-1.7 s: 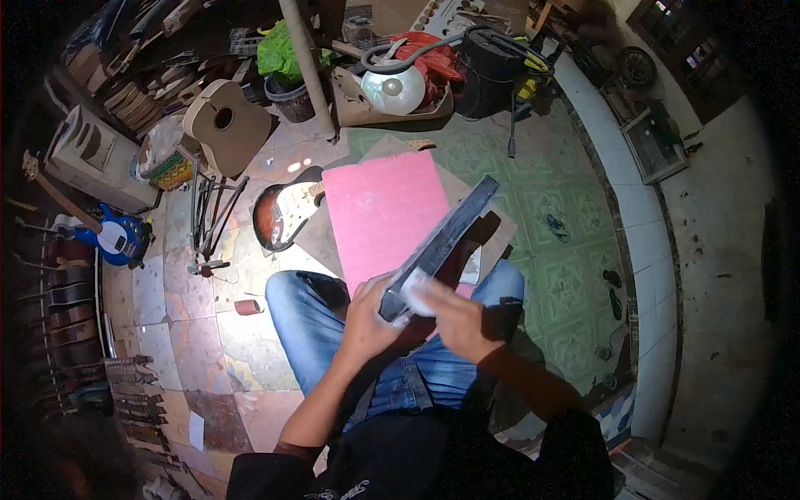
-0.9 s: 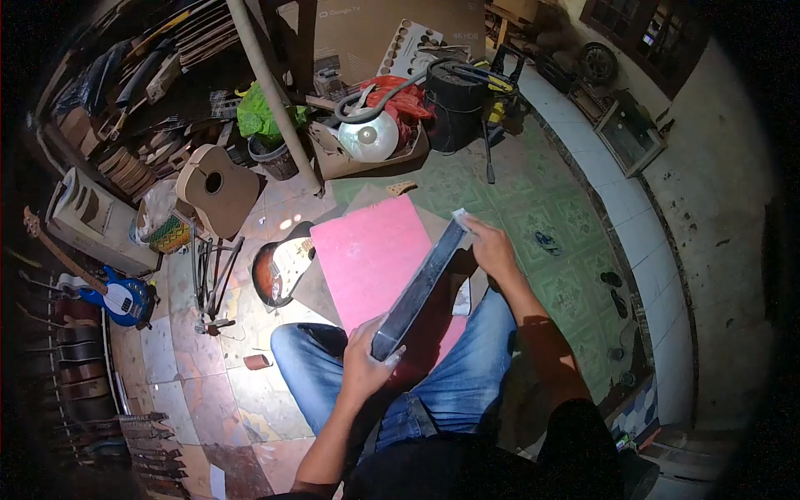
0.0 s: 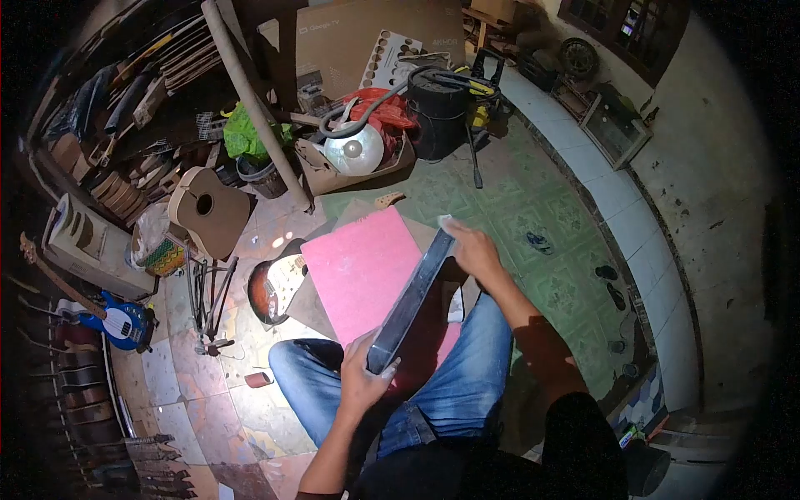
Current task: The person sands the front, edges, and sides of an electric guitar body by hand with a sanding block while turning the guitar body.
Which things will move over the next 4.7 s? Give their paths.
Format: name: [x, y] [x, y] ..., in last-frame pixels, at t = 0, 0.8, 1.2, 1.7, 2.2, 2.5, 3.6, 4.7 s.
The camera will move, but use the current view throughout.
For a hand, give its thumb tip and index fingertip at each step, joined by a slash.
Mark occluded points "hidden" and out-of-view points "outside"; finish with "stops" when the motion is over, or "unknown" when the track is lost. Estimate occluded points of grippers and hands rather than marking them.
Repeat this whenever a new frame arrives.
dark gray electric guitar body: [409, 298] [408, 296] [404, 294] [395, 297] [400, 292] [395, 297] [399, 296] [395, 288]
white sanding block: [448, 225] [439, 246] [440, 237] [410, 270] [384, 315] [410, 284] [423, 269] [467, 228]
right hand: [461, 237]/[446, 220] [458, 264]/[440, 245] [461, 253]/[440, 231] [431, 292]/[407, 274] [413, 334]/[378, 315] [430, 303]/[403, 284] [447, 279]/[424, 261] [470, 247]/[464, 219]

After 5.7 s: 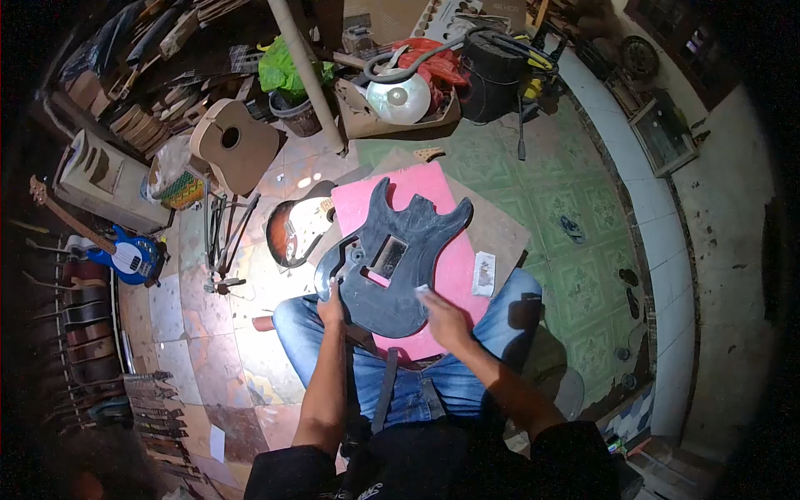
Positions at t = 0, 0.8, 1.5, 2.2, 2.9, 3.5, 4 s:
white sanding block: [424, 295] [413, 227] [405, 233] [386, 240] [372, 255] [365, 248] [362, 253]
left hand: [333, 278]/[333, 288] [352, 290]/[333, 302] [367, 298]/[342, 291] stops
right hand: [435, 314]/[422, 292] [414, 247]/[405, 226] [409, 253]/[404, 236] [396, 262]/[387, 243] [386, 267]/[373, 249] [375, 264]/[360, 244] [377, 264]/[362, 247]

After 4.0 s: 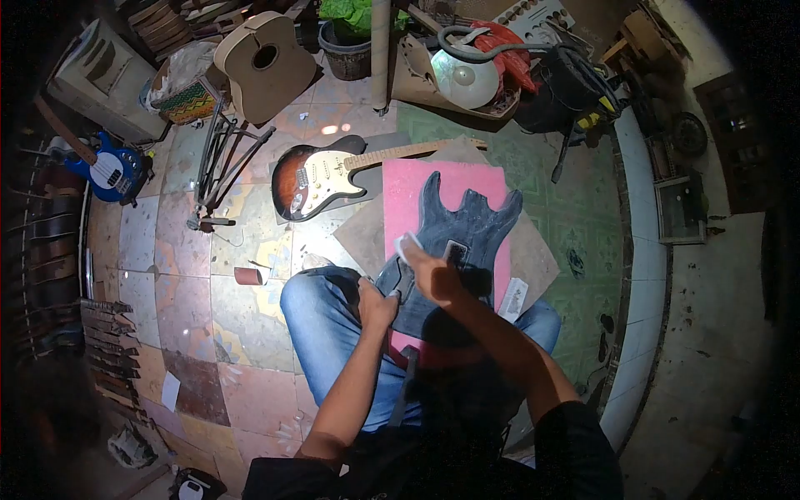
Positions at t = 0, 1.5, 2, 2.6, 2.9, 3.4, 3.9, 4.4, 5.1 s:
dark gray electric guitar body: [452, 256] [452, 263] [453, 268] [459, 271] [463, 274] [466, 273] [464, 269] stops
white sanding block: [408, 247] hidden [479, 319] [515, 311] [466, 331] [487, 305] [458, 311] [481, 298] [483, 297]
left hand: [396, 291]/[366, 278] [361, 262]/[377, 269] [396, 278]/[380, 268] [426, 320]/[398, 325] [432, 326]/[418, 304] [440, 357]/[447, 328] [435, 341]/[442, 326] [431, 345]/[440, 324] [432, 348]/[442, 326]
right hand: [421, 264]/[409, 241] [395, 321]/[382, 307] [474, 343]/[476, 321] [503, 326]/[518, 306] [469, 355]/[464, 329] [485, 325]/[480, 299] [463, 332]/[454, 309] [482, 319]/[475, 295] [485, 318]/[479, 293]

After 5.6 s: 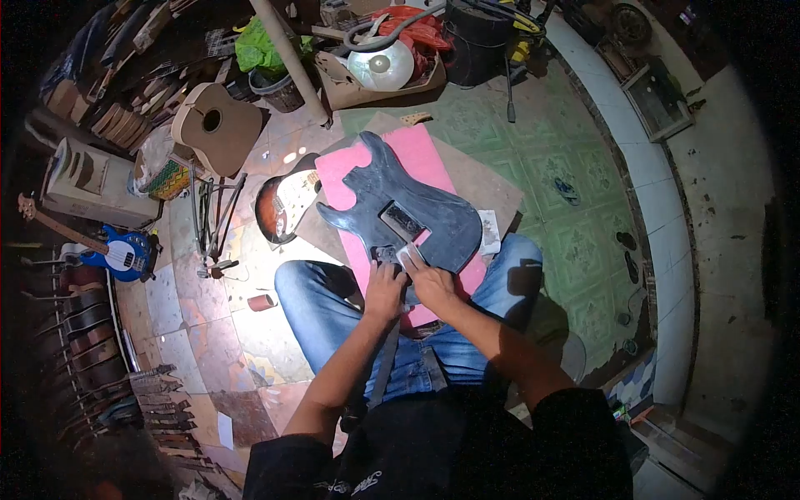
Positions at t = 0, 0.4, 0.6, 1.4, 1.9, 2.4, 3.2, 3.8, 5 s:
dark gray electric guitar body: [405, 217] [403, 217] [402, 217] [400, 213] [402, 216] [405, 219] [407, 220] [405, 232] [437, 207]
white sanding block: [410, 259] [409, 252] [412, 257] [405, 239] [426, 271] [458, 239] [453, 259] [493, 259] [483, 269]
left hand: [406, 299]/[403, 278] [403, 294]/[401, 277] [404, 294]/[402, 277] [403, 293]/[402, 276] [403, 293]/[402, 275] [404, 296]/[408, 282] [403, 299]/[407, 282] [405, 314]/[391, 286] [437, 176]/[456, 183]
right hand: [422, 279]/[406, 256] [418, 277]/[404, 253] [421, 278]/[406, 254] [415, 264]/[401, 239] [439, 286]/[423, 268] [463, 262]/[447, 238] [465, 282]/[446, 259] [490, 272]/[489, 247] [480, 286]/[488, 250]

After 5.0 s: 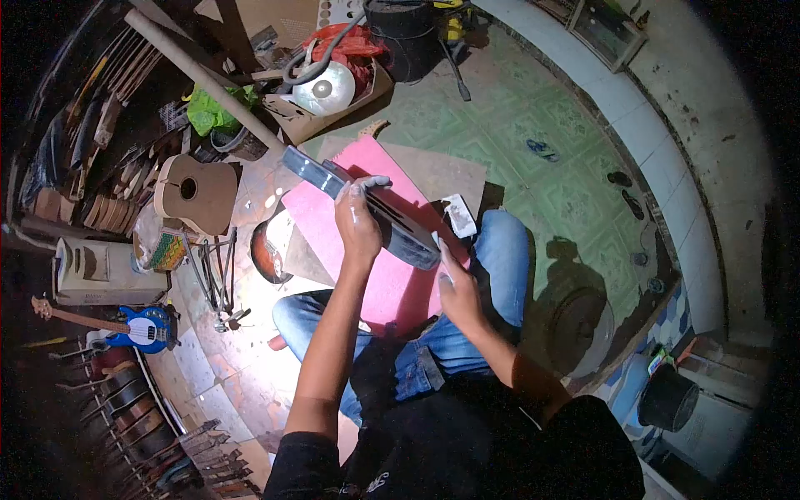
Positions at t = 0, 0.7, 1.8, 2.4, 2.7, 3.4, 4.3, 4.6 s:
dark gray electric guitar body: [372, 212] [364, 200] [359, 199] [361, 196] [361, 193] [367, 191] [377, 186] [379, 186]
white sanding block: [441, 256] [447, 253] [423, 222] [435, 220] [447, 231] [457, 236] [462, 217] [463, 220]
left hand: [355, 185]/[384, 184] [375, 165]/[391, 173] [383, 167]/[391, 178] [391, 165]/[396, 176] [390, 162]/[396, 174] [392, 156]/[398, 166] [402, 148]/[406, 160] [401, 148]/[405, 160]
right hand: [445, 273]/[441, 236] [440, 242]/[440, 238] [414, 216]/[420, 207] [423, 215]/[427, 204] [433, 227]/[441, 214] [443, 230]/[450, 226] [449, 215]/[455, 211] [448, 216]/[456, 211]

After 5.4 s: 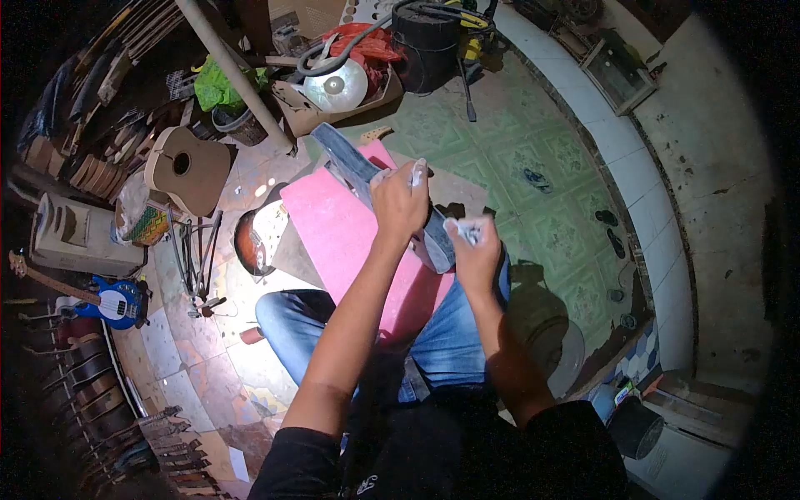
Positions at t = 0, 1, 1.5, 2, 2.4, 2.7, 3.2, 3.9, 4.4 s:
dark gray electric guitar body: [388, 200] [390, 196] [390, 196] [392, 196] [392, 197] [391, 198] [392, 199] [366, 221] [363, 230]
white sanding block: [465, 232] [463, 238] [465, 218] [462, 206] [460, 205] [465, 231] [463, 257] [437, 301] [436, 296]
left hand: [423, 166]/[424, 178] [423, 158]/[425, 169] [427, 159]/[428, 170] [426, 161]/[427, 175] [427, 158]/[429, 170] [427, 162]/[426, 170] [427, 164]/[424, 171] [370, 212]/[337, 202] [331, 196]/[323, 190]
right hand: [448, 228]/[462, 232] [449, 220]/[464, 225] [447, 213]/[462, 218] [445, 202]/[461, 206] [442, 202]/[458, 204] [447, 229]/[463, 229] [448, 249]/[465, 253] [443, 265]/[438, 274] [443, 268]/[427, 273]

